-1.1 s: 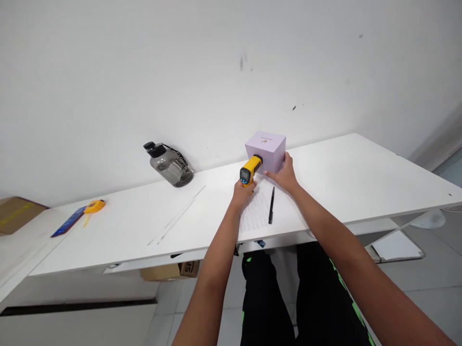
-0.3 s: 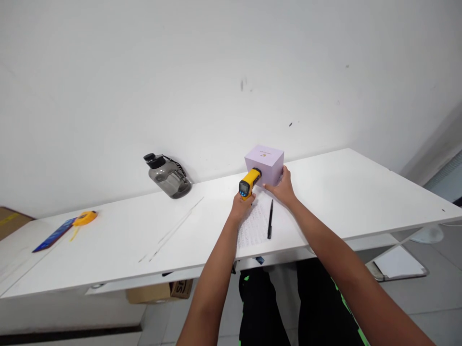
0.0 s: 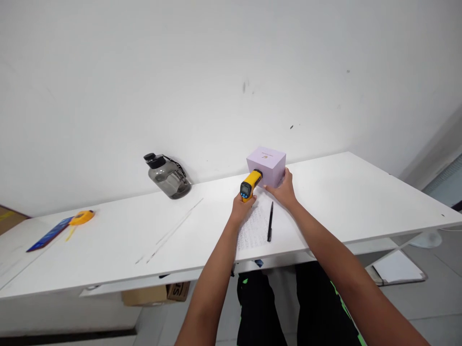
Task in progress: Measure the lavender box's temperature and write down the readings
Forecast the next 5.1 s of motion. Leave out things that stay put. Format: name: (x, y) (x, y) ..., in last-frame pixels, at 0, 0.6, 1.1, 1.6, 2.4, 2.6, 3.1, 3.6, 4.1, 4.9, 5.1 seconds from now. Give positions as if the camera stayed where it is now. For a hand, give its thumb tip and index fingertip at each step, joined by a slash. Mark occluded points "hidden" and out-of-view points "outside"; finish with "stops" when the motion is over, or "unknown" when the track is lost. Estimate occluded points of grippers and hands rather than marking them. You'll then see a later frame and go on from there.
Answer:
lavender box: (267, 166) (270, 169) (275, 170) (277, 170) (278, 167) stops
left hand: (257, 196)/(253, 193) (259, 196)/(249, 189) (257, 196)/(248, 185) (258, 198)/(248, 185) (257, 192)/(249, 191) stops
right hand: (264, 186)/(282, 167) (268, 186)/(284, 169) (269, 186)/(286, 171) (270, 186)/(286, 168) (271, 185)/(290, 167) (271, 187)/(292, 168) (272, 182)/(289, 166) (272, 183)/(288, 165) (274, 181)/(290, 164) (275, 189)/(294, 168) (275, 187)/(292, 167)

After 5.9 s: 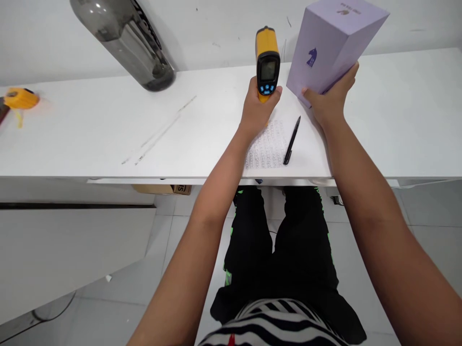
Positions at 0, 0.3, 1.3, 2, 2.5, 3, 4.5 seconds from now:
yellow and black infrared thermometer: (268, 63) (270, 63) (268, 70) (268, 74) (268, 65) (254, 65) (256, 66)
lavender box: (334, 50) (331, 48) (321, 66) (319, 69) (328, 51) stops
black pen: (292, 141) (292, 141) (292, 141) (292, 141) (292, 141) (286, 124) (325, 132)
left hand: (281, 85)/(270, 88) (279, 88)/(271, 86) (278, 87)/(268, 86) (276, 83)/(272, 85) (284, 90)/(268, 85) (273, 86)/(259, 84) (270, 90)/(259, 85)
right hand: (306, 97)/(353, 59) (306, 96)/(352, 59) (310, 93)/(360, 66) (298, 93)/(342, 50) unknown

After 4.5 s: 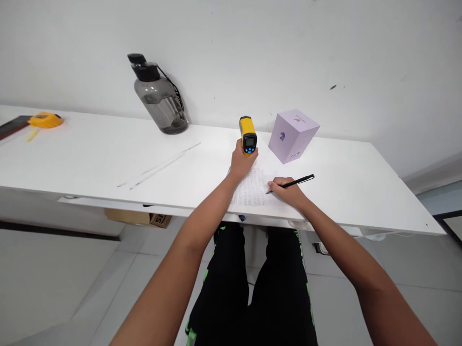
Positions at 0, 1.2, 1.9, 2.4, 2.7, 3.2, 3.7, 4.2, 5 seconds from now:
black pen: (291, 184) (292, 181) (293, 182) (295, 180) (294, 180) (294, 181) (291, 175) (302, 179) (293, 179)
right hand: (268, 183)/(273, 193) (271, 181)/(274, 191) (272, 180)/(275, 191) (273, 178)/(277, 190) (273, 174)/(275, 187) (274, 173)/(275, 186) (273, 163)/(271, 175) (292, 162)/(279, 168) (279, 163)/(270, 174)

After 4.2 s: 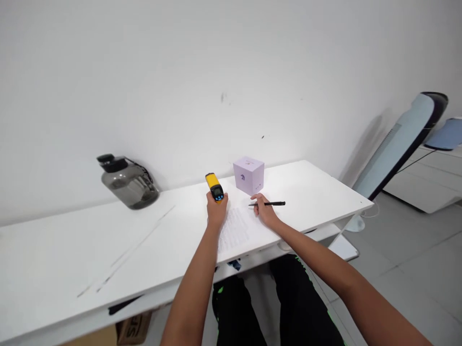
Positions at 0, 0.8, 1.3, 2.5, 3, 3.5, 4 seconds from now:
black pen: (268, 204) (262, 207) (261, 209) (251, 218) (245, 218) (242, 220) (240, 216)
right hand: (256, 193)/(250, 201) (248, 198)/(245, 209) (245, 203)/(246, 210) (248, 210)/(242, 204) (249, 208)/(243, 204) (249, 209)/(241, 205) (247, 208)/(242, 201)

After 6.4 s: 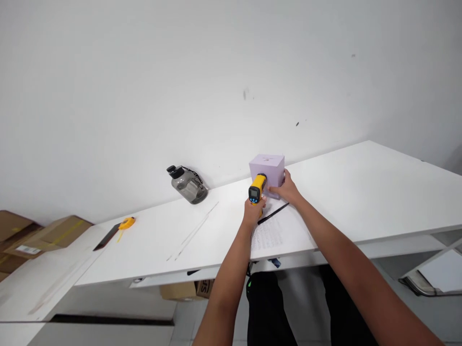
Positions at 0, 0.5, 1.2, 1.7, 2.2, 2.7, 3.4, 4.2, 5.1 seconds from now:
yellow and black infrared thermometer: (257, 188) (259, 188) (259, 189) (258, 188) (258, 188) (258, 188) (255, 186) (248, 183) (251, 177)
black pen: (273, 214) (273, 214) (273, 214) (273, 214) (273, 214) (273, 214) (273, 214) (267, 211) (288, 210)
left hand: (268, 197)/(264, 198) (269, 197)/(265, 197) (269, 197)/(266, 198) (269, 197)/(265, 196) (268, 197)/(265, 196) (268, 198)/(264, 196) (265, 193)/(262, 192) (258, 188)/(254, 189) (260, 184)/(256, 184)

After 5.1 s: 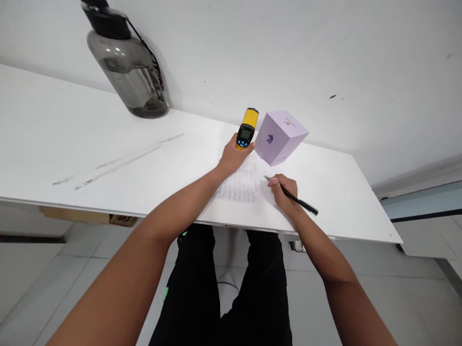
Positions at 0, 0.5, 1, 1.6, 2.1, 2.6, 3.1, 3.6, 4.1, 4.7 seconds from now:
black pen: (292, 196) (289, 193) (284, 187) (283, 189) (283, 188) (283, 188) (283, 187) (283, 188) (283, 186) (264, 185)
right hand: (270, 178)/(265, 185) (263, 180)/(257, 186) (259, 183)/(262, 195) (257, 185)/(265, 198) (260, 184)/(264, 196) (258, 185)/(264, 197) (260, 183)/(264, 196) (260, 183)/(265, 196) (259, 184)/(264, 196) (258, 170)/(251, 166)

